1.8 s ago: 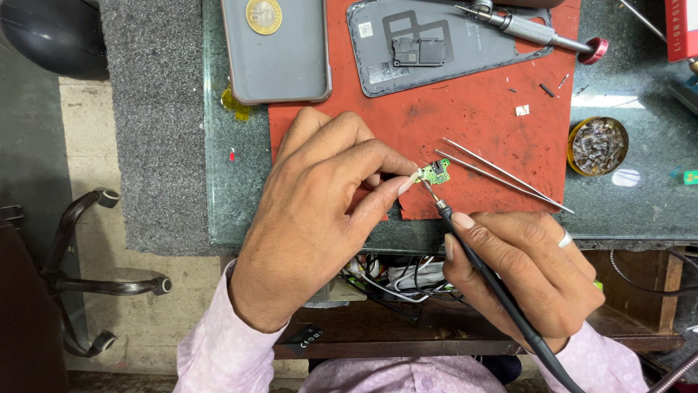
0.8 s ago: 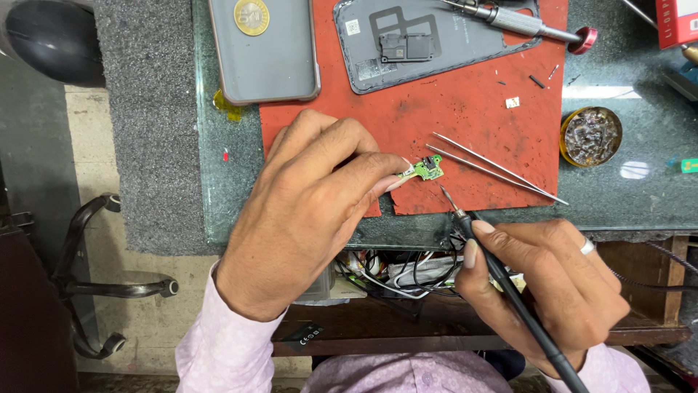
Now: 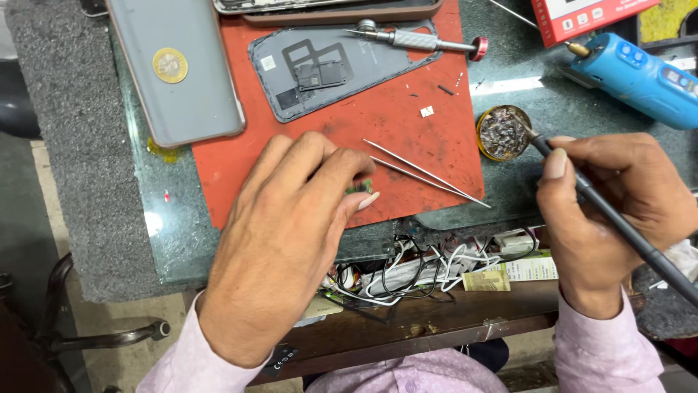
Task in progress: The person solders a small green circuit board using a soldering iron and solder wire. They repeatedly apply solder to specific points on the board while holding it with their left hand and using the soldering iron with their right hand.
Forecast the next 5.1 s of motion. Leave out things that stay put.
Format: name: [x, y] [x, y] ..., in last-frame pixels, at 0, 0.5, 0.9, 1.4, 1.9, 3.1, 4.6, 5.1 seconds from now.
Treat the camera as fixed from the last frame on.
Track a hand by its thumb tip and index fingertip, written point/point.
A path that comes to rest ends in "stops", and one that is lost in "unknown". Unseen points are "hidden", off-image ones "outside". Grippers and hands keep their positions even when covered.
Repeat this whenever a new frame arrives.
small green circuit board: [361, 187] [347, 164] [336, 169] [334, 173] stops
black soldering iron: [605, 207] [602, 206] [573, 233] [429, 255] [427, 252] [435, 254] stops
left hand: [366, 201]/[363, 174] [353, 173]/[358, 156] [339, 163]/[338, 146] [338, 164]/[336, 150] [336, 164]/[335, 150] [337, 162]/[335, 145] stops
right hand: [562, 159]/[573, 160] [545, 153]/[555, 149] [526, 184]/[541, 175] [387, 226]/[394, 203] [387, 227]/[392, 205] [393, 223]/[398, 203] [396, 222]/[400, 200] [390, 222]/[398, 196]

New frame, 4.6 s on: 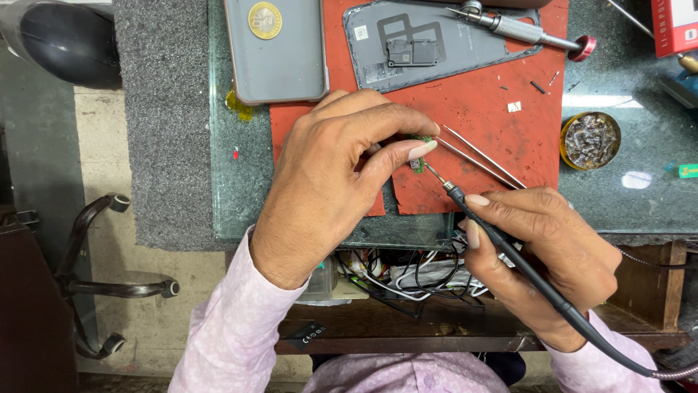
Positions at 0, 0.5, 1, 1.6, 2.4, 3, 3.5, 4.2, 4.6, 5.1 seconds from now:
black soldering iron: [514, 257] [511, 253] [510, 253] [509, 252] outside hidden hidden hidden hidden [691, 322]
thin red wire: hidden hidden hidden hidden hidden hidden hidden hidden [414, 267] [426, 248]
left hand: [426, 147]/[429, 130] [425, 149]/[429, 129] [425, 149]/[429, 129] [426, 149]/[430, 130] [457, 136]/[479, 107] outside outside [410, 215]/[403, 202] [387, 277]/[385, 270] [410, 272]/[399, 272]
right hand: [469, 218]/[483, 196] [464, 218]/[480, 191] [463, 217]/[478, 194] [463, 216]/[478, 192] outside outside outside [687, 147]/outside [676, 156]/outside [564, 257]/[611, 250]

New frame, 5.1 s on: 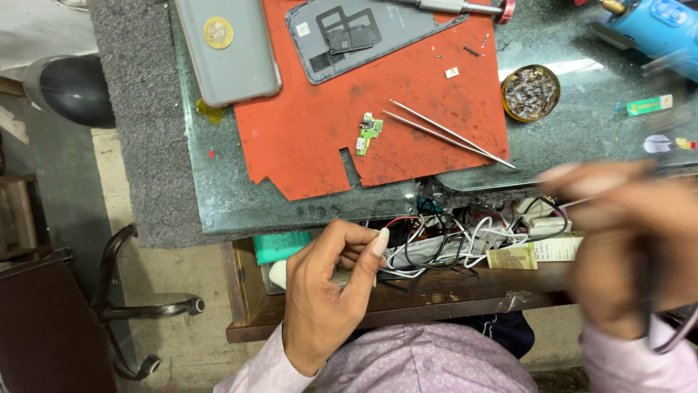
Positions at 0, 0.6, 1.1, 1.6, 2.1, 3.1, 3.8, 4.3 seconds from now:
black soldering iron: [648, 251] [547, 252] [651, 222] [690, 172] [665, 172] [602, 210] [448, 219] [444, 214]
thin red wire: [397, 219] [440, 239] [538, 201] hidden hidden hidden hidden hidden
left hand: [383, 242]/[375, 244] [419, 264]/[412, 252] [507, 210]/[518, 191] [556, 97]/[560, 80] [547, 96]/[547, 84] [358, 166]/[347, 157] [361, 167]/[348, 166] [364, 165]/[352, 161]
right hand: [527, 210]/[564, 195] [486, 229]/[516, 232] [571, 193]/[618, 192] [634, 118]/[653, 98] [600, 131]/[629, 115] [564, 186]/[584, 156] [408, 189]/[419, 173] [406, 186]/[414, 172]

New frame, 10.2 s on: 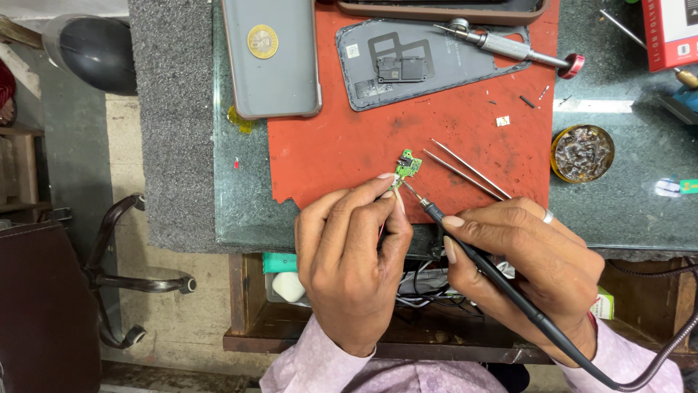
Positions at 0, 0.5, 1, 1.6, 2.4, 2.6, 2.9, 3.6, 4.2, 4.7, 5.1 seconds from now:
black soldering iron: [492, 273] [486, 270] [485, 270] [487, 271] [485, 269] [486, 269] [488, 271] [491, 269] [500, 269] [509, 273] [495, 271]
left hand: [393, 201]/[388, 201] [393, 201]/[387, 202] [395, 201]/[390, 199] [394, 203]/[389, 200] [399, 201]/[393, 197] [399, 204]/[394, 194] [400, 204]/[395, 194] [398, 203]/[392, 195] [402, 207]/[395, 193] [338, 197]/[325, 172] [395, 201]/[388, 176]
right hand: [450, 235]/[456, 219] [444, 236]/[453, 219] [443, 236]/[450, 219] [445, 236]/[451, 219] [443, 238]/[450, 218] [443, 239]/[450, 219] [444, 240]/[452, 220] [446, 234]/[457, 215] [460, 237]/[475, 220] [469, 233]/[481, 214] [454, 237]/[465, 212]

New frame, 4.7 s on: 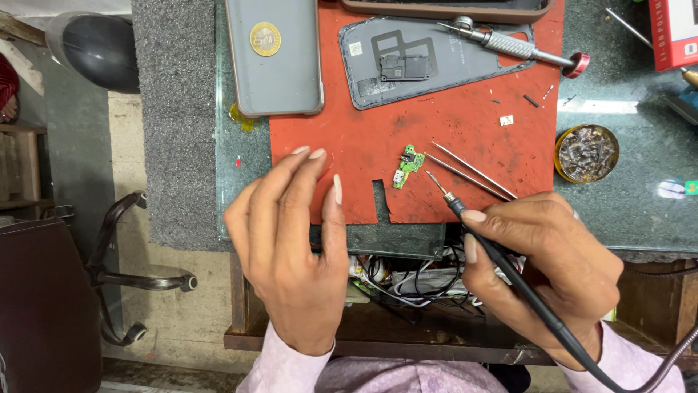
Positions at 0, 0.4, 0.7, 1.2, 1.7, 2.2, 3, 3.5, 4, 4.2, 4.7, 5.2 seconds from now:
black soldering iron: [510, 273] [496, 271] [493, 270] [486, 266] [486, 265] [487, 266] [489, 268] [487, 267] [488, 268] [488, 266] [488, 267] [508, 264]
left hand: [338, 196]/[325, 170] [395, 200]/[388, 175] [397, 199]/[387, 177] [395, 198]/[390, 172] [396, 196]/[391, 172] [397, 198]/[391, 174] [398, 198]/[392, 173] [398, 197]/[392, 173] [398, 198]/[396, 172] [398, 199]/[394, 172] [399, 197]/[393, 173] [394, 199]/[393, 171]
right hand: [470, 233]/[482, 213] [454, 237]/[466, 211] [452, 229]/[466, 213] [446, 235]/[453, 210] [445, 233]/[454, 211] [444, 235]/[454, 210] [447, 233]/[458, 214] [443, 233]/[455, 208] [445, 231]/[456, 207] [444, 232]/[457, 209] [447, 232]/[457, 213] [470, 231]/[488, 211]

